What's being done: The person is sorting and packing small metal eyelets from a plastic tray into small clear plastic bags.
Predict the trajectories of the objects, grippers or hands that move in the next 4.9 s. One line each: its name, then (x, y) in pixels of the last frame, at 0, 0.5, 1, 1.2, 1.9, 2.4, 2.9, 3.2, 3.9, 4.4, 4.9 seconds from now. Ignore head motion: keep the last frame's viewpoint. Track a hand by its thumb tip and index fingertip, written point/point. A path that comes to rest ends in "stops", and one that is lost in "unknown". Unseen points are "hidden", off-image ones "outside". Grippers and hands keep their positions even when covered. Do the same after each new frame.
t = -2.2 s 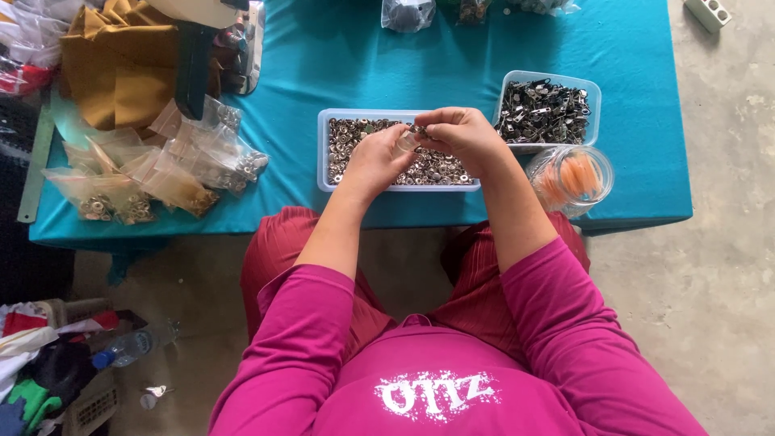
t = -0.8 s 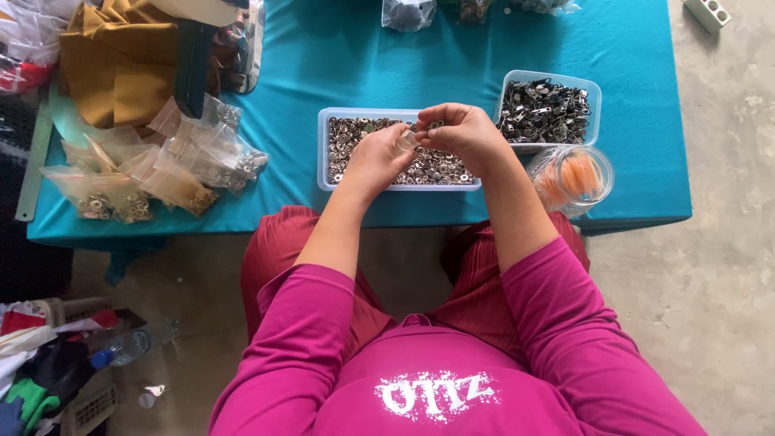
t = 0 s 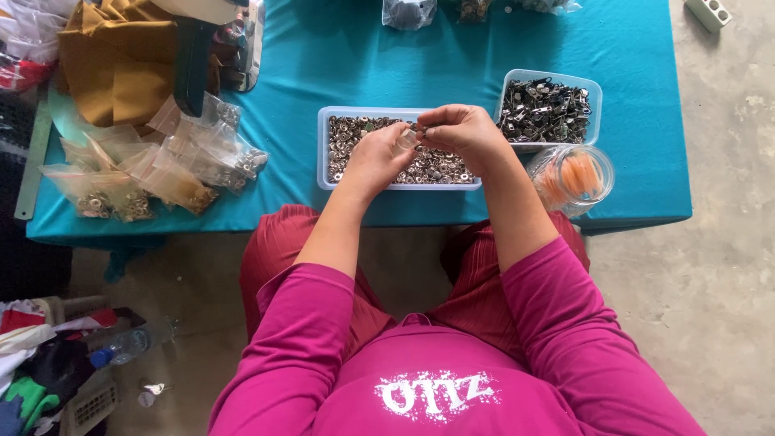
small clear zip bag with eyelets: (407, 140) (407, 140) (407, 141) (407, 140) (406, 140) (407, 139) (409, 140) (408, 140) (408, 141) (408, 140) (394, 125)
left hand: (414, 152)/(411, 127) (415, 152)/(412, 127) (414, 152)/(411, 128) (413, 153)/(411, 128) (412, 153)/(411, 128) (414, 152)/(410, 127) (412, 153)/(410, 127) (414, 153)/(411, 128) (413, 152)/(411, 128) (415, 152)/(410, 130) (413, 134)/(404, 108)
right hand: (428, 136)/(420, 116) (428, 138)/(419, 118) (427, 139)/(418, 116) (425, 136)/(418, 116) (426, 136)/(418, 117) (434, 137)/(422, 115) (437, 129)/(421, 116) (434, 139)/(418, 115) (426, 137)/(413, 118) (431, 138)/(408, 109) (433, 169)/(430, 151)

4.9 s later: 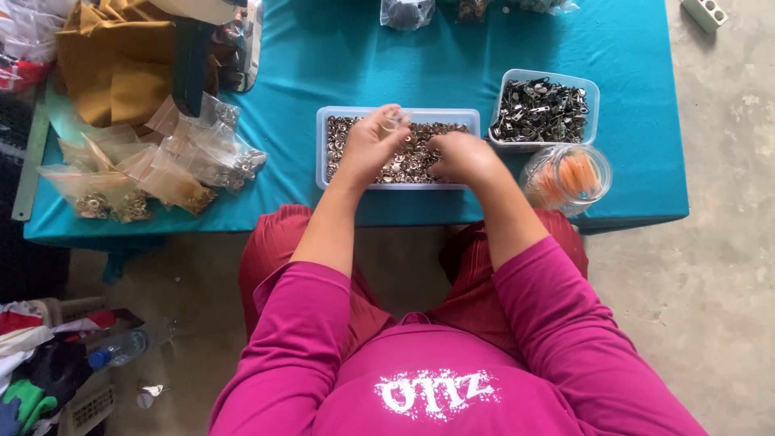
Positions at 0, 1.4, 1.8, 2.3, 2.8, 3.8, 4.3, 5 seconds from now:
small clear zip bag with eyelets: (392, 124) (387, 122) (391, 127) (396, 131) (406, 140) stops
left hand: (411, 133)/(402, 107) (403, 131)/(392, 106) (403, 136)/(394, 111) (404, 142)/(399, 115) (413, 154)/(408, 125) stops
right hand: (431, 168)/(428, 150) (434, 122)/(425, 122) (433, 123)/(424, 120) (431, 134)/(427, 119) (440, 135)/(433, 118) (433, 135)/(423, 118) stops

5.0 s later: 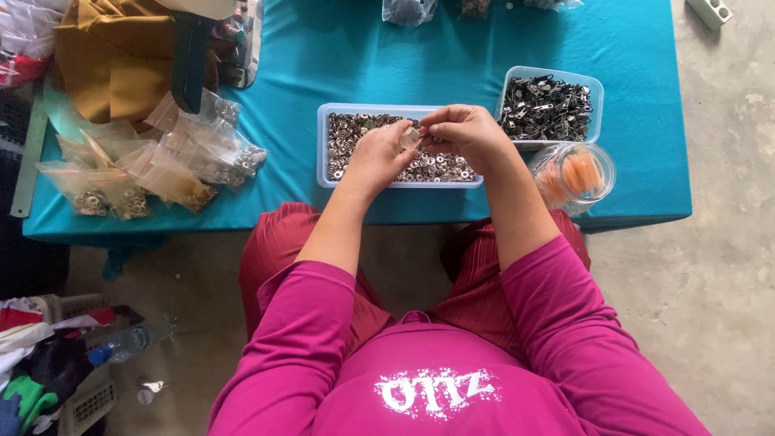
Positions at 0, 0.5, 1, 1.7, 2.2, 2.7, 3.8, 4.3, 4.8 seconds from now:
right hand: (431, 131)/(423, 119) (439, 133)/(429, 110) (432, 138)/(422, 116) (428, 135)/(422, 116) (427, 133)/(422, 117) (431, 133)/(424, 114) (430, 134)/(417, 120) (423, 133)/(413, 118) (439, 138)/(415, 133)

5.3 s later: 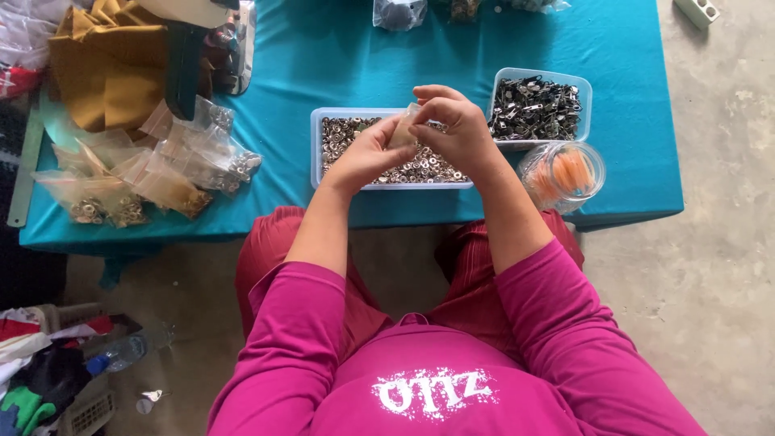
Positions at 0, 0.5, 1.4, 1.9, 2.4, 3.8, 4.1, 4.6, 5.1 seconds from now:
small clear zip bag with eyelets: (404, 128) (412, 129) (201, 181) (122, 204) (126, 198) stops
small empty clear zip bag: hidden hidden hidden hidden hidden (597, 140) (456, 117) (427, 128) (419, 122)
empty clear zip bag: hidden hidden hidden hidden hidden (603, 139) (461, 115) (432, 125) (558, 108)
left hand: (422, 150)/(419, 115) (427, 164)/(429, 142) (204, 181)/(215, 170) (120, 205)/(128, 188) (168, 211)/(115, 210) (413, 119)/(364, 66) (454, 162)/(432, 92) (443, 153)/(421, 101) (421, 125)/(415, 116)
right hand: (411, 129)/(415, 122) (415, 120)/(418, 119) (453, 152)/(448, 138) (454, 155)/(448, 142) (469, 161)/(465, 148) (618, 137)/(615, 142) (471, 115)/(480, 117) (426, 130)/(434, 133) (589, 103)/(598, 114)

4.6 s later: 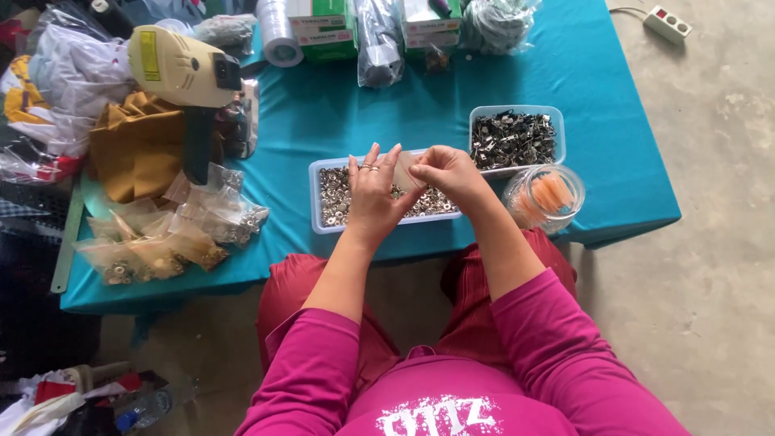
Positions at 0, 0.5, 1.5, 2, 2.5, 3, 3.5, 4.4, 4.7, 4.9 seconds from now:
small empty clear zip bag: (409, 170) (400, 166) (399, 178) (383, 150) (386, 162) (385, 167) (388, 177) (343, 154) (341, 154) (349, 156)
empty clear zip bag: (413, 167) (516, 142) (561, 184) stops
left hand: (426, 189)/(400, 148) (402, 168)/(396, 162) (400, 175)/(404, 175) (388, 165)/(391, 172) (377, 175)/(376, 181) (403, 198)/(379, 140) (399, 188)/(394, 159) (350, 150)/(341, 132) (350, 151)/(331, 128) (360, 154)/(338, 129)
right hand: (408, 171)/(416, 173) (543, 134)/(552, 142) (412, 169)/(409, 167) (392, 175)/(394, 174) (396, 173)/(387, 175) (396, 172)/(390, 172) (387, 185)/(386, 182) (395, 192)/(383, 182) (408, 211)/(406, 192) (408, 214)/(399, 193)

